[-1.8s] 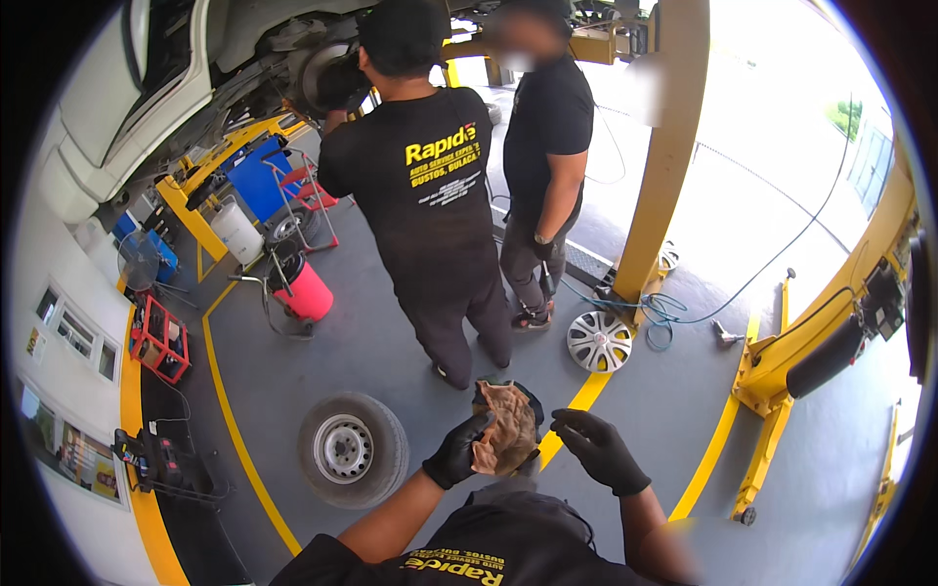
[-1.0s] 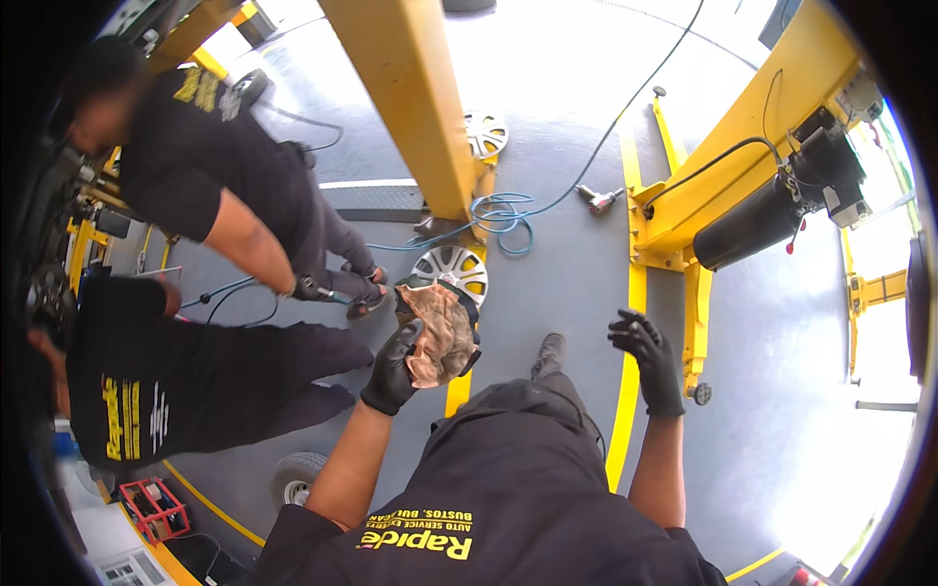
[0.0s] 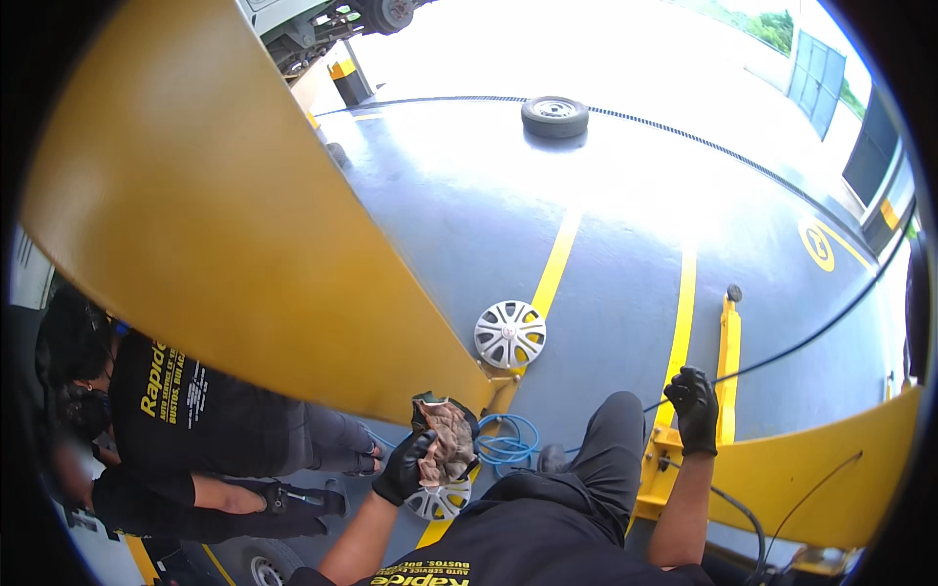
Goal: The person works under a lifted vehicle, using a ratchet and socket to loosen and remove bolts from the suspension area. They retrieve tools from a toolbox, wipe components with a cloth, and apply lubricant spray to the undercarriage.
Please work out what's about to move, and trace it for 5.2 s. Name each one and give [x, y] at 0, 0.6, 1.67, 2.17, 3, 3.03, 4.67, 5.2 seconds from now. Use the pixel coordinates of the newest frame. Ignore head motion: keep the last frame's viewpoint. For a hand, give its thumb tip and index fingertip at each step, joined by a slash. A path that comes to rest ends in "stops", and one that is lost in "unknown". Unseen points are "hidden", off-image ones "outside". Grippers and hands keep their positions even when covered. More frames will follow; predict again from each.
dirty brown and dark cloth rag: [446, 438] [548, 235] hidden [489, 64] [453, 73] [453, 75] [343, 32] [342, 31]
left hand: [427, 435]/[445, 426] [535, 230]/[545, 224] [524, 34]/[515, 37] [491, 60]/[493, 67] [452, 70]/[452, 76] [452, 71]/[451, 77] [343, 31]/[342, 31] [344, 29]/[341, 28]
right hand: [693, 372]/[686, 365] [687, 189]/[687, 184] [537, 84]/[532, 88] [542, 72]/[538, 75] [543, 81]/[539, 84] [544, 84]/[541, 87] [428, 100]/[429, 104] [428, 103]/[430, 107]

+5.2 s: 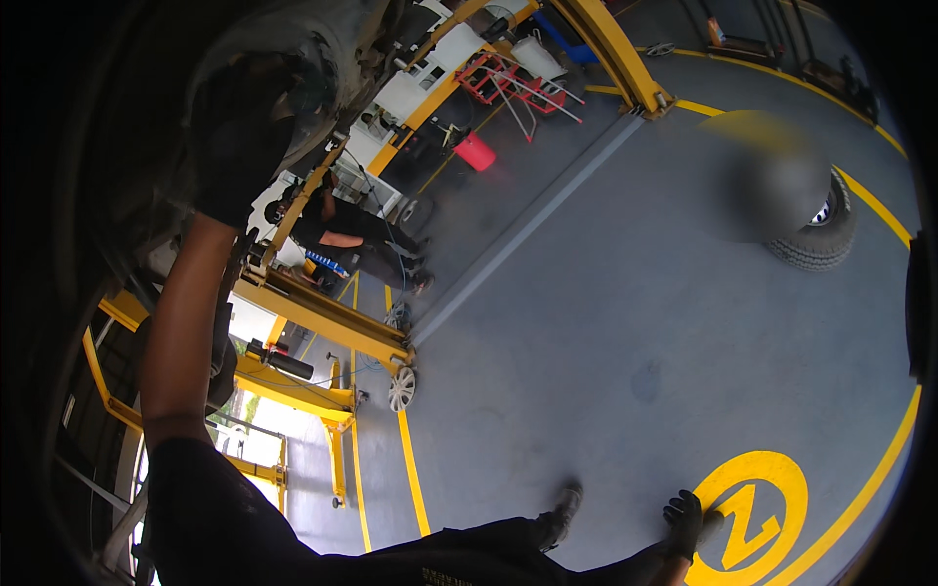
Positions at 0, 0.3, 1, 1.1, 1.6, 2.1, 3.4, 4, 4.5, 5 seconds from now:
dirty brown and dark cloth rag: [298, 91] [290, 76] [354, 39] [323, 1] [353, 116] [537, 432] [834, 183] [793, 46] hidden hidden
left hand: [280, 112]/[290, 70] [283, 100]/[285, 59] [339, 62]/[361, 24] [306, 34]/outside [358, 159]/[359, 137] [535, 431]/[526, 430] [836, 177]/[832, 188] [791, 42]/[790, 47] unknown
right hand: [690, 493]/[681, 491] [691, 487]/[682, 486] [680, 489]/[672, 486] [680, 492]/[672, 490] [673, 489]/[665, 485] [691, 585]/[696, 578] unknown

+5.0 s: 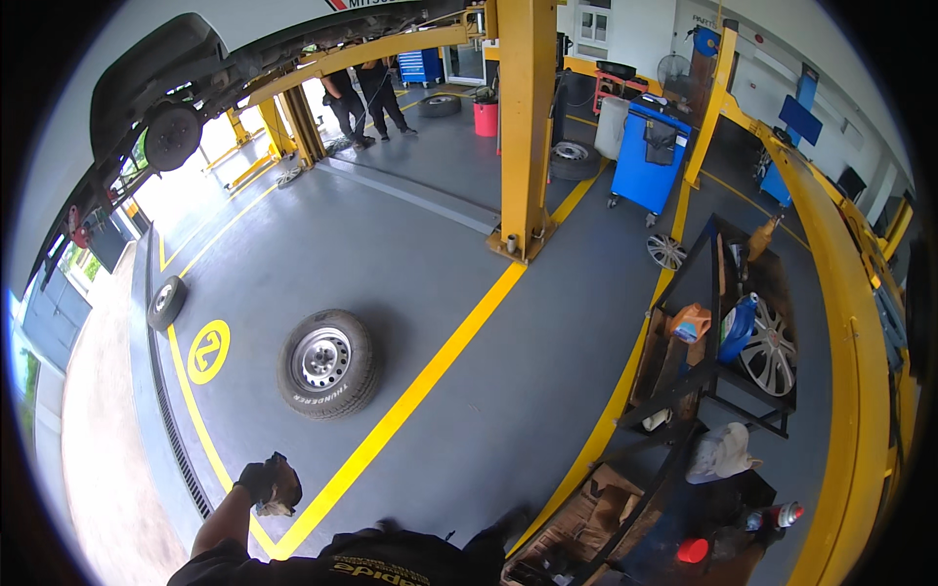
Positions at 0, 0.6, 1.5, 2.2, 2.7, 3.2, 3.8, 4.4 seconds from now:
dirty brown and dark cloth rag: [280, 486] [290, 540] [230, 516] [177, 415] [185, 218] [173, 156] [175, 153] [177, 143]
red and white Würth spray can: [772, 517] [851, 519] [210, 294] [176, 276] [165, 188] [153, 176] [148, 173] [149, 191]
left hand: [270, 490]/[272, 462] [284, 545]/[280, 530] [217, 519]/[224, 515] [170, 415]/[178, 411] [184, 224]/[184, 218] [172, 156]/[172, 154] [174, 154]/[175, 150] [182, 147]/[174, 143]
right hand: [774, 509]/[788, 506] [837, 445]/[854, 447] [191, 288]/[198, 263] [172, 273]/[173, 251] [166, 186]/[160, 170] [157, 173]/[150, 162] [153, 174]/[145, 161] [163, 200]/[163, 180]

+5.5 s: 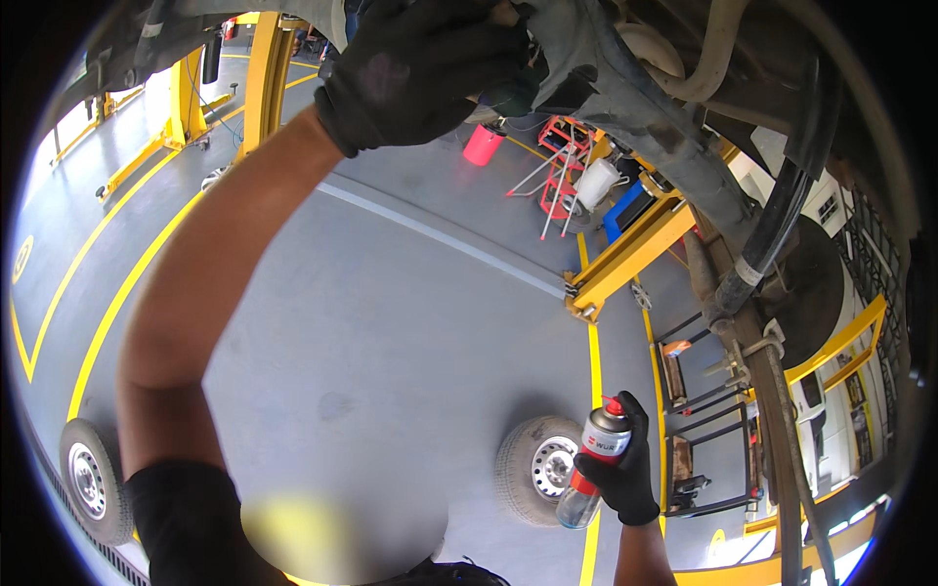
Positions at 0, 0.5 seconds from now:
dirty brown and dark cloth rag: [506, 66] [471, 97]
red and white Würth spray can: [594, 463] [555, 440]
left hand: [473, 84]/[507, 73] [430, 152]/[465, 111]
right hand: [579, 461]/[617, 398] [530, 449]/[582, 368]

